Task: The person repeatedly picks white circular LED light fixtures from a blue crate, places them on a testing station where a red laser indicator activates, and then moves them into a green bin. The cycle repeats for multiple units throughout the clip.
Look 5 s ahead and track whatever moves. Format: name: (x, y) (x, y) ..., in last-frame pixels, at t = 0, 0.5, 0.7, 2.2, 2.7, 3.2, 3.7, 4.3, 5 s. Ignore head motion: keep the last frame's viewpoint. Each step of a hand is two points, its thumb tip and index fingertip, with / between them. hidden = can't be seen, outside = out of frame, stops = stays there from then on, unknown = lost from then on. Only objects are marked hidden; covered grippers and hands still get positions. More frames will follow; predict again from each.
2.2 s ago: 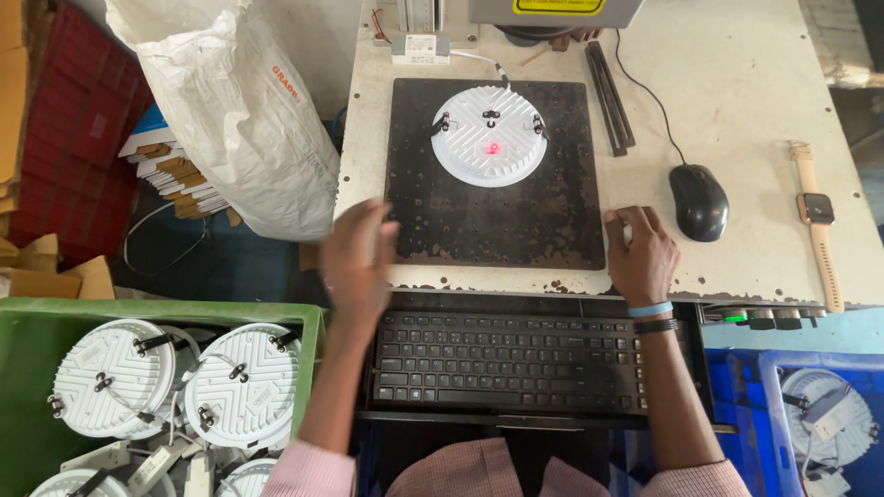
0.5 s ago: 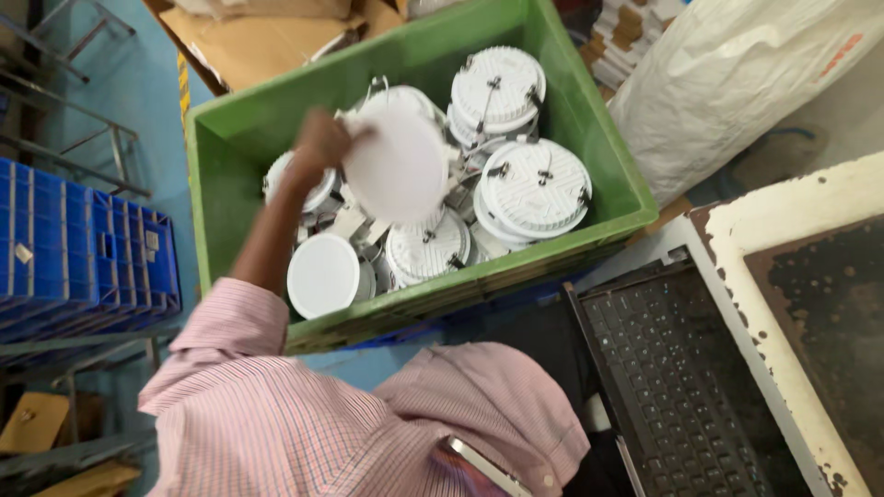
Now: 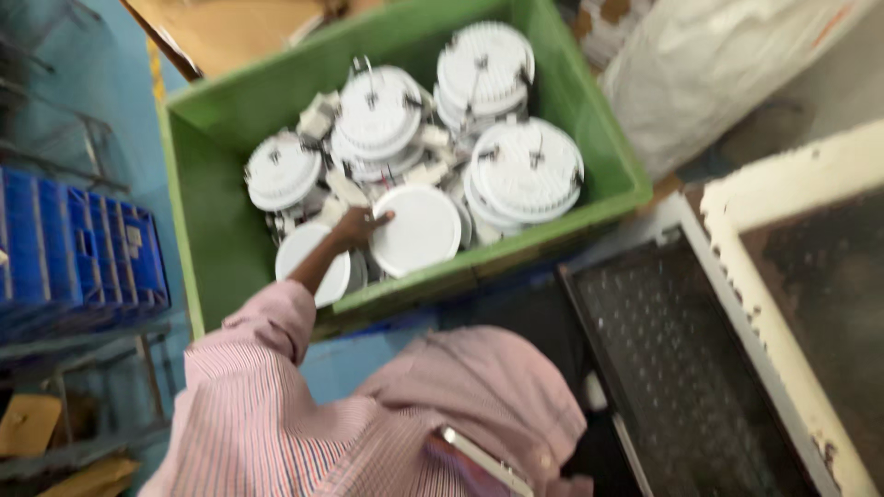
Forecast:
white round LED light fixture: (416, 231) (456, 234) (456, 234) (456, 234) (456, 234) (456, 234) (456, 234) hidden hidden
left hand: (401, 211)/(384, 228) (445, 178)/(434, 155) (514, 184)/(512, 154) unknown

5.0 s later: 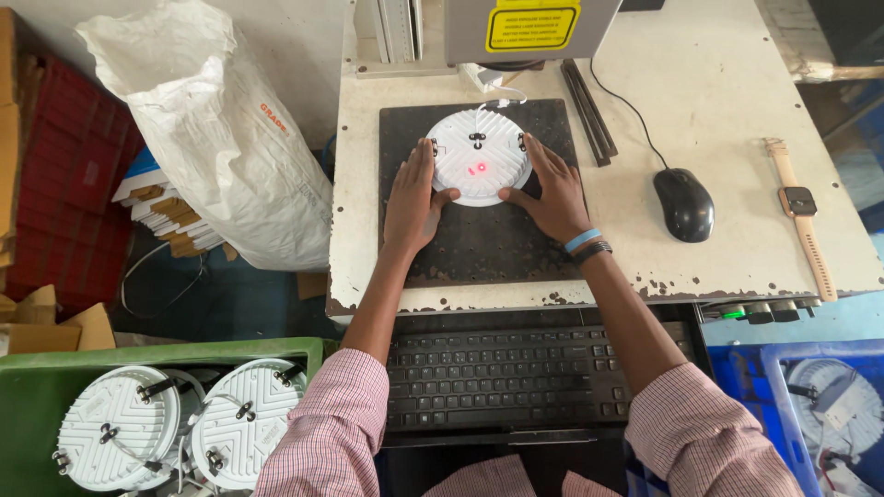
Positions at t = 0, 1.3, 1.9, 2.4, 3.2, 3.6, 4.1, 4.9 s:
left hand: (458, 192)/(425, 142) (468, 197)/(425, 143) (465, 189)/(418, 140) (352, 256)/(319, 245) (357, 272)/(324, 267) stops
right hand: (499, 195)/(529, 135) (500, 196)/(528, 136) (573, 401)/(585, 376) (600, 283)/(604, 281) (585, 233)/(599, 234) stops

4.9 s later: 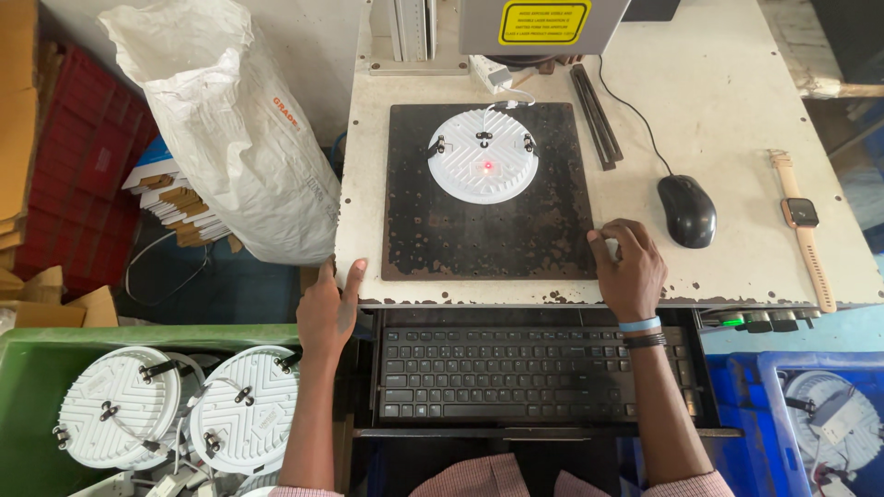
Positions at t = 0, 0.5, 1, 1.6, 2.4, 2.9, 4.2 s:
white round LED light fixture: (482, 156) (482, 156) (482, 156) (482, 156) (482, 156) (482, 156) (476, 228)
left hand: (362, 264)/(333, 259) (362, 264)/(333, 258) (362, 263)/(332, 258) (361, 263)/(332, 258) (362, 265)/(332, 260) (362, 264)/(334, 258) (463, 306)/(462, 255)

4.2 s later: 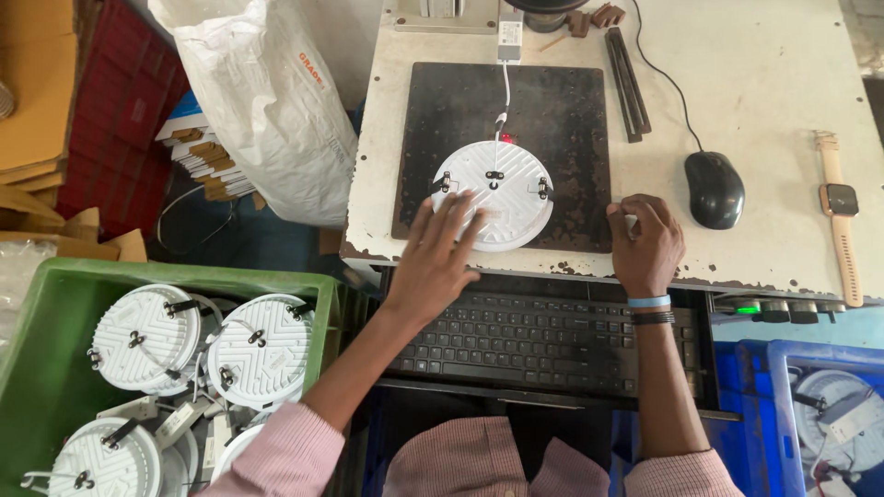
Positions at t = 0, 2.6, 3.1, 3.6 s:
white round LED light fixture: (492, 195) (292, 453) (288, 445) (280, 472)
left hand: (473, 272)/(475, 221) (275, 481)/(259, 482) (277, 471)/(269, 478) (254, 417)/(195, 418)

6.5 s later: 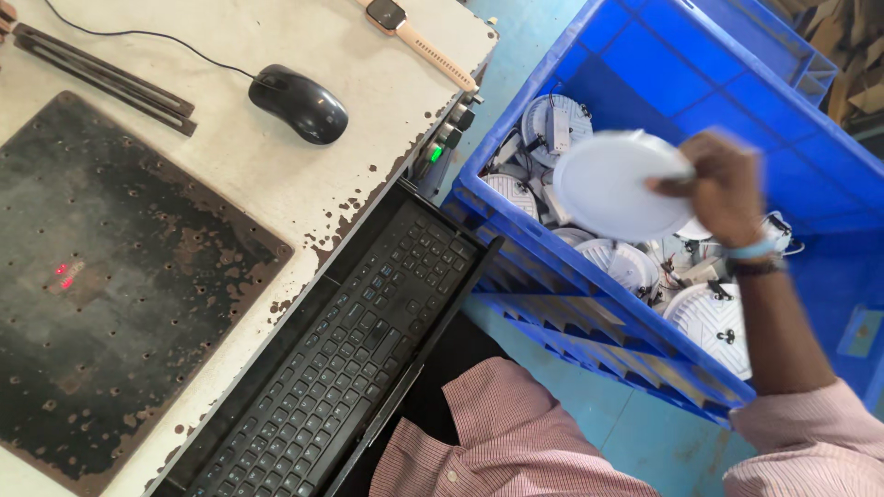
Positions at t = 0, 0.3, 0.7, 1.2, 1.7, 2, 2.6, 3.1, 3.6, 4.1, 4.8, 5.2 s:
white round LED light fixture: (624, 186) (646, 98) (158, 332) (137, 295) (137, 261) (136, 266) (55, 231) (57, 235) (55, 234) (53, 236) (47, 240) (47, 240)
right hand: (651, 172)/(670, 167) (694, 139)/(737, 134) (208, 274)/(239, 275) (222, 277)/(185, 217) (192, 258)/(167, 187) (207, 281)/(167, 184) (135, 247)/(88, 150) (133, 251)/(85, 156) (134, 251)/(81, 156) (130, 250)/(80, 154) (386, 339)/(375, 308) (381, 338)/(389, 320)

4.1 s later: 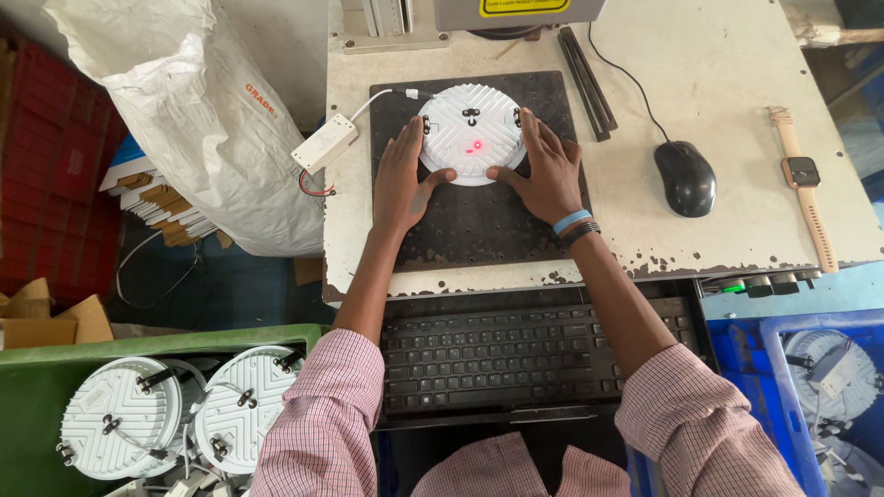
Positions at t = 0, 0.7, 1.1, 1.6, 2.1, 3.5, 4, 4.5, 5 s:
left hand: (458, 175)/(416, 118) (389, 188)/(385, 178) (338, 257)/(321, 252) (314, 255)/(304, 246) (287, 265)/(298, 266) (289, 265)/(286, 257) (290, 280)/(307, 279) (297, 283)/(317, 278) (298, 282)/(317, 273)
right hand: (488, 172)/(527, 107) (566, 374)/(578, 346) (561, 370)/(576, 364) (599, 195)/(598, 188) (595, 204)/(592, 196) stops

